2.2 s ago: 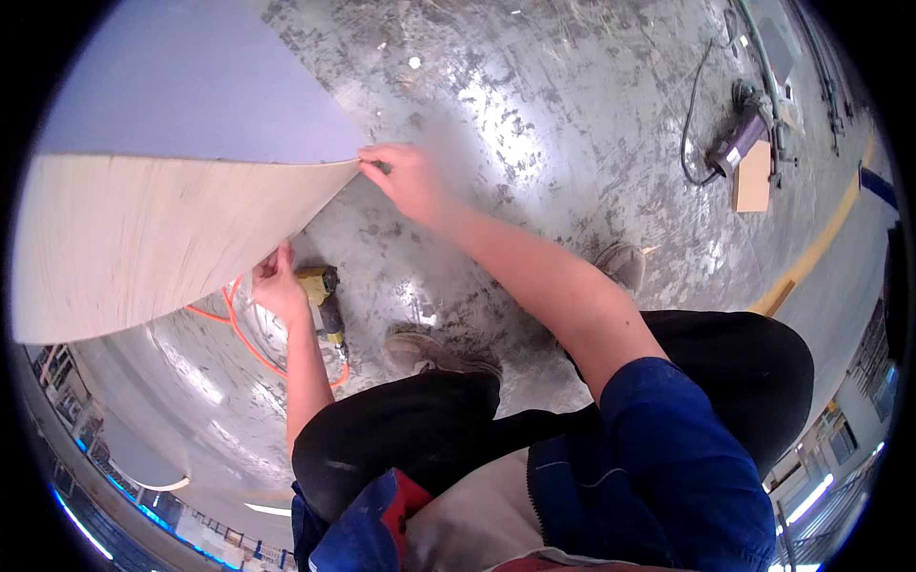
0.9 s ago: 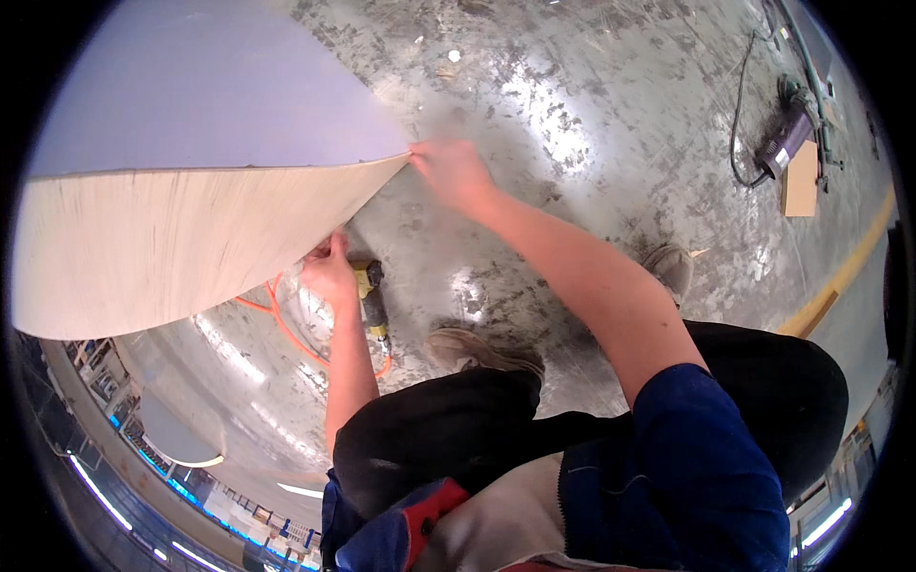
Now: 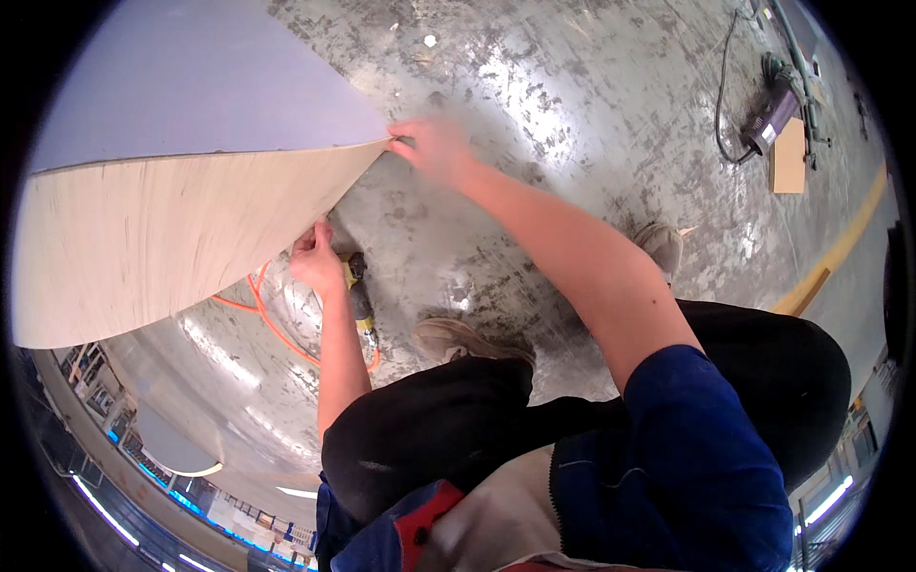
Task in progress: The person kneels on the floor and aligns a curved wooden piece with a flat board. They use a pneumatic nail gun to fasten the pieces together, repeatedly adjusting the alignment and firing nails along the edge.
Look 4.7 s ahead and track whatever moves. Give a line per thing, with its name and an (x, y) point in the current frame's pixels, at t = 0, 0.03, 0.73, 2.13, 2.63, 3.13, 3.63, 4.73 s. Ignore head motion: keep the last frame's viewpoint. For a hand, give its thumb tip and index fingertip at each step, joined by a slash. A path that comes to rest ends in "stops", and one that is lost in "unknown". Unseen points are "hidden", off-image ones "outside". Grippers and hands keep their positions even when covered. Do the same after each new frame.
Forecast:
curved plywood sheet: (172, 229) (173, 230) (112, 215) hidden hidden hidden hidden hidden
right hand: (390, 145)/(391, 132) (391, 146)/(391, 133) (218, 164)/(207, 124) unknown

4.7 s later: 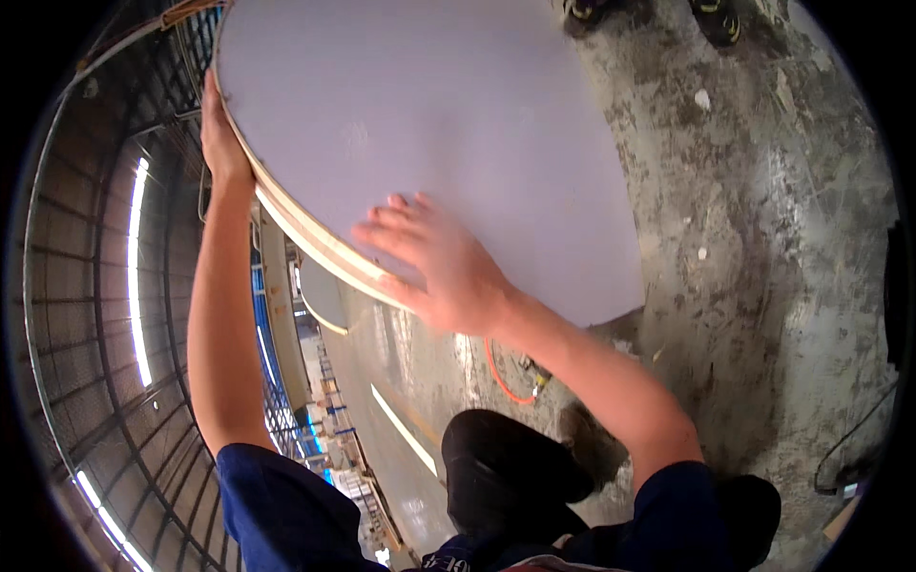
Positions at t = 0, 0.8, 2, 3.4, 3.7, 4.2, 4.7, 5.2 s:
curved plywood sheet: (301, 232) (415, 301) (496, 323) (489, 318) (483, 312) (438, 259) (458, 254) (457, 258)
left hand: (210, 90)/(216, 72) (339, 228)/(316, 160) (491, 316)/(477, 307) (490, 305)/(470, 298) (494, 297)/(471, 296) (556, 307)/(551, 304) (578, 316)/(574, 310) (578, 321)/(577, 318)
right hand: (385, 274)/(360, 227) (517, 329)/(510, 292) (607, 319)/(615, 316) (627, 307)/(637, 305) (629, 306)/(634, 300) (635, 299)/(641, 296) (631, 304)/(637, 294) (603, 307)/(616, 289)

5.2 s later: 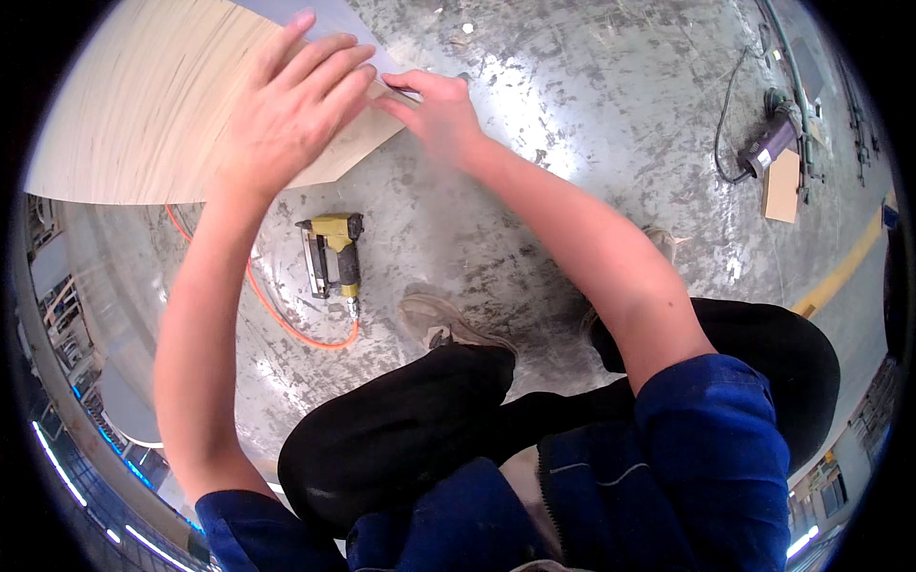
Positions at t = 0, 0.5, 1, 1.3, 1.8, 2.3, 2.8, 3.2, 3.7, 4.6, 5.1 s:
curved plywood sheet: (172, 103) (204, 121) (208, 116) (204, 117) (205, 110) (208, 113) (209, 113) (209, 111) (193, 103) hidden hidden
left hand: (358, 95)/(356, 74) (323, 172)/(316, 184) (332, 168)/(326, 182) (332, 167)/(328, 179) (330, 166)/(327, 176) (331, 168)/(326, 178) (331, 168)/(326, 175) (331, 167)/(327, 176) (331, 174)/(331, 186) (181, 227)/(183, 226) (338, 391)/(322, 372)
right hand: (380, 104)/(388, 79) (383, 102)/(395, 78) (382, 104)/(396, 81) (383, 103)/(397, 82) (389, 105)/(397, 81) (403, 107)/(409, 91) (403, 106)/(411, 93) (405, 106)/(413, 97) (407, 115)/(416, 101) unknown

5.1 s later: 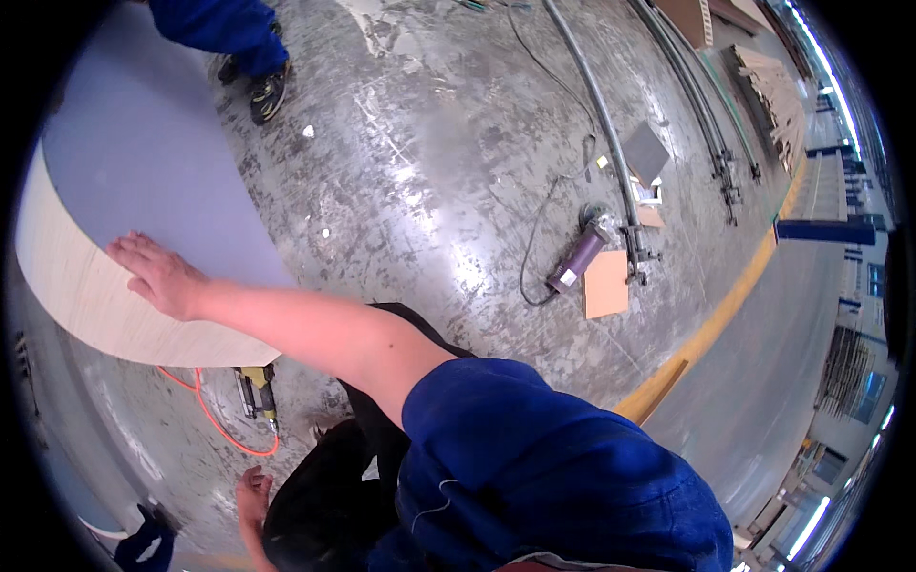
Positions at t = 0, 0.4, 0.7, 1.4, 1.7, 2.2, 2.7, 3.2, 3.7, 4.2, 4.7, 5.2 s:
curved plywood sheet: (89, 303) (81, 297) (81, 297) (81, 297) (81, 297) (81, 297) (81, 297) (81, 297) (81, 297) (81, 297) (81, 297) (72, 199)
small square brown wooden board: (605, 285) (605, 285) (605, 285) (600, 289) (559, 320) (567, 310) (537, 319) (523, 337) (511, 335) (542, 267) (68, 369) (64, 380)
left hand: (266, 478)/(255, 467) (192, 405)/(187, 393) (199, 370)/(194, 350) (229, 345)/(226, 328) (258, 334)/(252, 315) (290, 317)/(281, 296) (293, 312)/(285, 293) (279, 333)/(275, 312) (291, 325)/(284, 304) (270, 325)/(251, 285) (107, 390)/(91, 356) (98, 395)/(103, 367)
right hand: (132, 292)/(114, 246) (179, 282)/(155, 255) (504, 253)/(514, 236) (585, 307)/(620, 304) (554, 337)/(578, 338) (539, 332)/(570, 344) (521, 335)/(554, 344) (524, 329)/(567, 315) (517, 344)/(536, 331) (571, 273)/(579, 275) (100, 222)/(103, 221) unknown

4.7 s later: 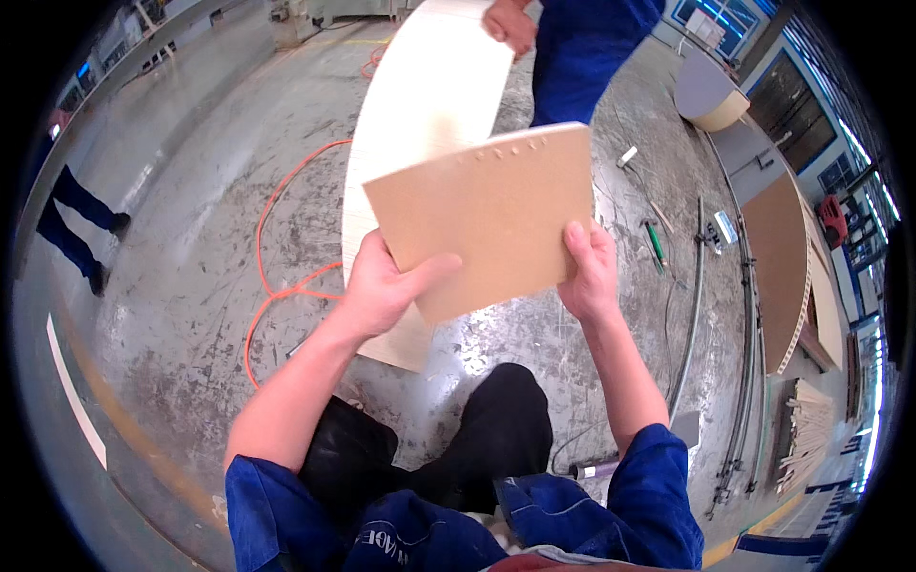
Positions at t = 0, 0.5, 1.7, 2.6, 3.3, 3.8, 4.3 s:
curved plywood sheet: (422, 107) (427, 93) (474, 13) (475, 9) (477, 22) stops
small square brown wooden board: (487, 219) (326, 175) (397, 1) (395, 5) (388, 0) (398, 6) (411, 2)
left hand: (446, 256)/(444, 222) (302, 202)/(316, 198) outside/(395, 7) outside/(391, 11) outside/(384, 5) (401, 2)/(394, 10) outside/(404, 8)
right hand: (569, 222)/(547, 210) (516, 85)/(521, 79) (529, 41)/(536, 48) (530, 40)/(533, 49) (527, 37)/(539, 53) (516, 31)/(520, 40) (518, 31)/(523, 42)

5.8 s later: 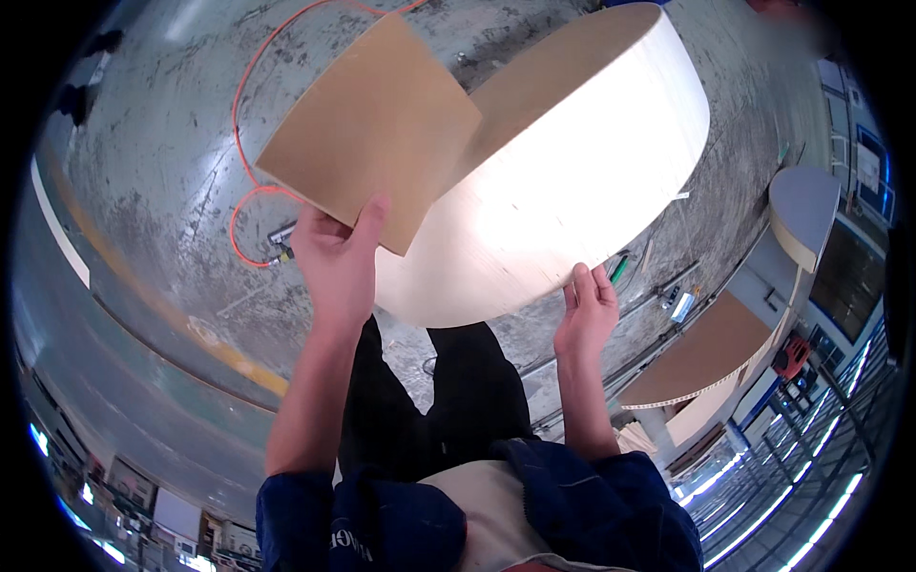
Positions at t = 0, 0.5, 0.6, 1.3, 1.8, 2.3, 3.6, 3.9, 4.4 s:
curved plywood sheet: (558, 193) (543, 203) (542, 205) (556, 200) (562, 171) (564, 153) (619, 80) (631, 76) (637, 112)
small square brown wooden board: (372, 132) (310, 139) (345, 156) (382, 142) (513, 21) (522, 8) outside outside (660, 48)
left hand: (380, 193)/(365, 174) (328, 182)/(328, 166) (348, 200)/(344, 181) (388, 179)/(386, 166) (511, 35)/(488, 24) (534, 41)/(508, 29) outside outside (661, 77)/(640, 19)
right hand: (583, 265)/(589, 259) (569, 280)/(575, 279) (571, 281)/(575, 280) (564, 277)/(569, 275) (639, 191)/(637, 185) (625, 187)/(619, 184) (666, 92)/(655, 92) (672, 90)/(659, 90) (622, 174)/(629, 160)

